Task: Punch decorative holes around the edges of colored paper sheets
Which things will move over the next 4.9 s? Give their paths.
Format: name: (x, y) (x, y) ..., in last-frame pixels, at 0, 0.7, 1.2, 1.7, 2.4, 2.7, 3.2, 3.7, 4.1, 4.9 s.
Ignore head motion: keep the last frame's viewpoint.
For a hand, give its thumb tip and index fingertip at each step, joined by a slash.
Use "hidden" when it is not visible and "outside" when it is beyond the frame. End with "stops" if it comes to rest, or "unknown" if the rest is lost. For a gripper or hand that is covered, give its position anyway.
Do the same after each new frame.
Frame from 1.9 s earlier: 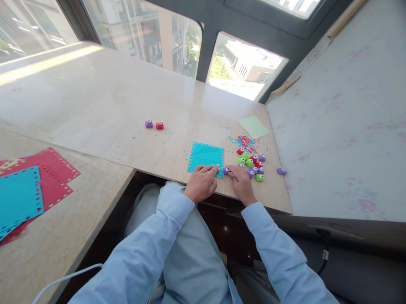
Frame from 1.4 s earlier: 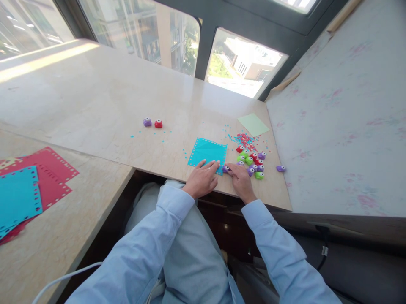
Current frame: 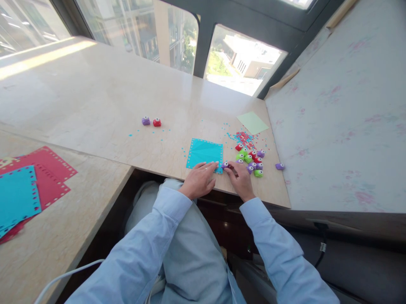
left hand: (213, 180)/(220, 164) (213, 178)/(219, 162) (209, 163)/(209, 153) (212, 166)/(206, 152) (209, 164)/(205, 152) (210, 170)/(204, 153) (186, 164)/(175, 155) (192, 175)/(188, 164) (193, 176)/(188, 167) (192, 175)/(188, 161)

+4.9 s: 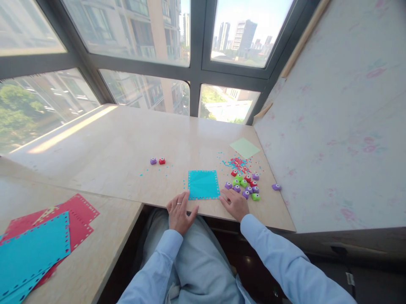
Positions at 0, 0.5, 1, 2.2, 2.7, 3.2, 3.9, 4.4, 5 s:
blue punched paper sheet: (204, 184) (203, 185) (205, 183) (211, 183) (203, 178) (211, 170) (205, 177) stops
purple craft punch: (228, 186) (228, 186) (228, 186) (228, 186) (228, 186) (228, 187) (226, 193) (223, 197) (223, 197)
left hand: (195, 206)/(190, 192) (198, 208)/(192, 195) (208, 198)/(204, 194) (226, 192)/(223, 191) (220, 185)/(213, 190) (219, 184)/(216, 190) (215, 188)/(213, 194) (214, 192)/(212, 201) (213, 191)/(212, 197)
right hand: (221, 196)/(220, 192) (220, 198)/(219, 195) (219, 198)/(219, 195) (229, 195)/(228, 200) (234, 190)/(232, 188) (227, 187)/(228, 184) (228, 193)/(225, 189) (225, 197)/(222, 193) (226, 198)/(221, 193)

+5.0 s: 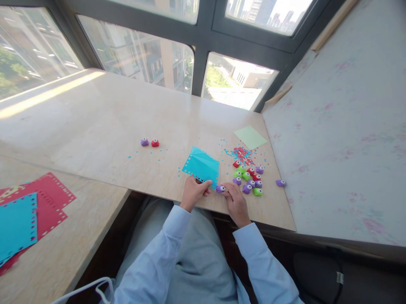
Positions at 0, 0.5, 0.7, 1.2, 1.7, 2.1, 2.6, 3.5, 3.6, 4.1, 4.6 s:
left hand: (211, 182)/(209, 189) (214, 185)/(210, 189) (215, 188)/(211, 192) (216, 184)/(212, 189) (219, 185)/(209, 200) (210, 180)/(212, 173) (211, 179)/(212, 169) stops
right hand: (225, 191)/(220, 185) (225, 191)/(220, 185) (225, 190)/(220, 185) (224, 190)/(220, 184) (223, 190)/(220, 184) (221, 191)/(218, 184) (221, 191)/(221, 187) (222, 191)/(220, 182) (222, 190)/(220, 182) (222, 191)/(222, 183) (222, 179)/(226, 184)

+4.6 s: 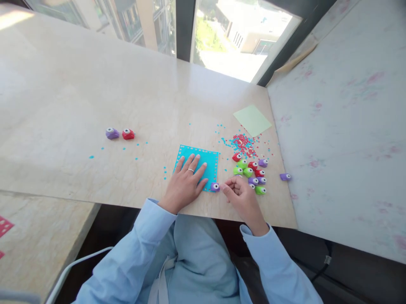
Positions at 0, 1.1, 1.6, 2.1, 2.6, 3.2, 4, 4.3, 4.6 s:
blue punched paper sheet: (197, 168) (197, 168) (197, 168) (197, 168) (197, 168) (187, 176) (197, 188) (193, 197) (186, 201)
purple craft punch: (215, 187) (216, 186) (217, 185) (225, 186) (230, 185) stops
left hand: (206, 180)/(206, 165) (207, 180)/(206, 165) (206, 179)/(205, 165) (199, 181)/(198, 168) (166, 189)/(168, 177) (151, 207)/(158, 196) (175, 205)/(179, 205) (175, 216)/(172, 215) (168, 225)/(166, 226)
right hand: (221, 183)/(225, 187) (217, 186)/(221, 185) (216, 185)/(222, 185) (229, 183)/(232, 188) (211, 199)/(211, 194) (208, 198)/(208, 189) (214, 219)/(207, 212) (229, 238)/(224, 231) (211, 244)/(204, 233)

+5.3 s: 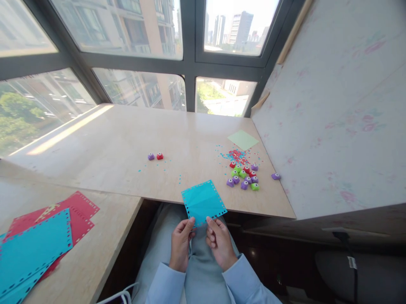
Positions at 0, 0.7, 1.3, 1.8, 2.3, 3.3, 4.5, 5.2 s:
blue punched paper sheet: (204, 203) (198, 204) (196, 208) (187, 212) (189, 220) (201, 199) (59, 246) (71, 239)
left hand: (195, 219)/(194, 222) (188, 219)/(188, 225) (186, 219)/(189, 222) (178, 222)/(180, 217) (173, 223)/(179, 218) (178, 224)/(186, 218) (74, 257)/(54, 264) (103, 226)/(100, 218)
right hand: (209, 218)/(212, 226) (214, 215)/(219, 223) (210, 220)/(213, 227) (202, 229)/(199, 221) (208, 214)/(204, 216) (209, 199)/(210, 199) (214, 216)/(214, 215) (229, 201)/(230, 201)

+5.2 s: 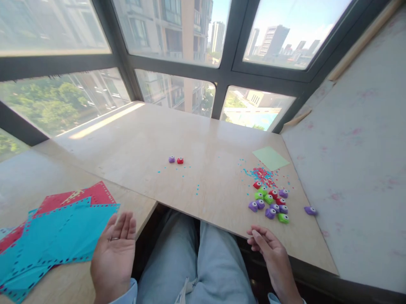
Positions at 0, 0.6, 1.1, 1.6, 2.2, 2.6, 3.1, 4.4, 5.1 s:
pair of red and purple craft punches: (176, 160) (176, 160) (187, 165) (194, 175) (195, 175) (196, 177) stops
light green paper sheet: (271, 158) (271, 158) (271, 158) (271, 158) (271, 158) (271, 158) (271, 158) (269, 154) (284, 126)
left hand: (118, 227)/(117, 217) (188, 164)/(166, 152) (195, 162)/(192, 161) (202, 174)/(198, 170) (197, 176)/(197, 172) (197, 178)/(199, 173) (199, 179)/(201, 176) stops
right hand: (254, 230)/(251, 228) (259, 211)/(277, 197) (263, 211)/(275, 199) (265, 211)/(274, 201) (268, 209)/(277, 200) (272, 214)/(283, 205) (272, 179)/(277, 169) (266, 168)/(270, 167) (301, 140)/(300, 141)

